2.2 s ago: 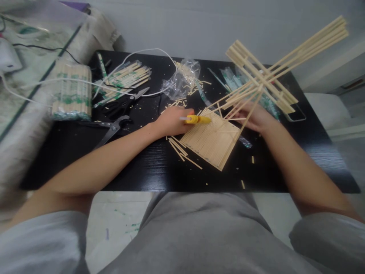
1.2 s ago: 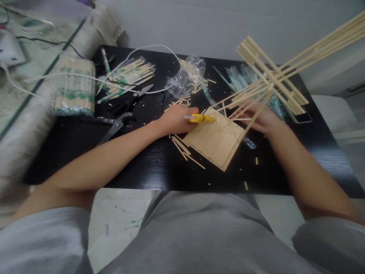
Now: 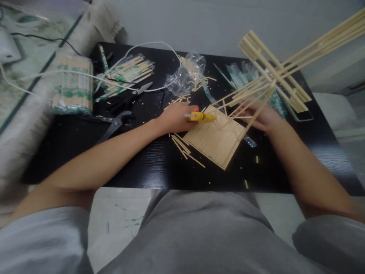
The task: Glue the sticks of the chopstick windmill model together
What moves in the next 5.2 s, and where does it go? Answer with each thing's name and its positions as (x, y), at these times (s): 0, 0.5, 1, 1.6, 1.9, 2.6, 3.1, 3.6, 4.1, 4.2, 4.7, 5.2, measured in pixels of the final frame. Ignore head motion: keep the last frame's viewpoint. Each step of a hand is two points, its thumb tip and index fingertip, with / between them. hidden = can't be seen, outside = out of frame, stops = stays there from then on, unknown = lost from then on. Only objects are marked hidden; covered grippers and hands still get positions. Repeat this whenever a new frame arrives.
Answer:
yellow hot glue gun: (200, 116) (200, 117) (201, 117) (202, 116) (200, 118) (192, 118) (189, 116) stops
left hand: (193, 121)/(192, 119) (193, 121)/(193, 119) (192, 121)/(193, 118) (195, 121)/(195, 118) (193, 121)/(192, 119) (189, 120)/(186, 120) (186, 118)/(183, 119) (186, 117)/(183, 119) (186, 117)/(183, 119) (186, 117)/(183, 119) (187, 118)/(183, 119) (188, 118)/(184, 119)

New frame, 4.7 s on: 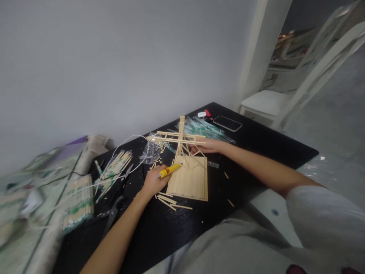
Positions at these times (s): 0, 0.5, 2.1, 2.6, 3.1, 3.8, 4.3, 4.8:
yellow hot glue gun: (168, 171) (169, 171) (176, 168) stops
left hand: (168, 173)/(165, 176) (169, 173)/(166, 176) (173, 173)/(172, 172) stops

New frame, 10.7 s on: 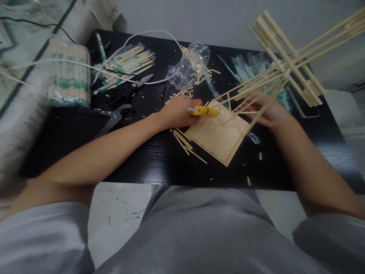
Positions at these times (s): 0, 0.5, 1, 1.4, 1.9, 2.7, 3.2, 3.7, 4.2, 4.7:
yellow hot glue gun: (203, 111) (204, 111) (203, 112) (203, 112) (202, 112) (200, 112) (199, 112) (196, 112) stops
left hand: (194, 116)/(196, 113) (195, 116)/(196, 113) (194, 116)/(195, 114) (194, 116)/(195, 113) (193, 115)/(195, 113) (194, 115)/(192, 114) (194, 115)/(191, 114) stops

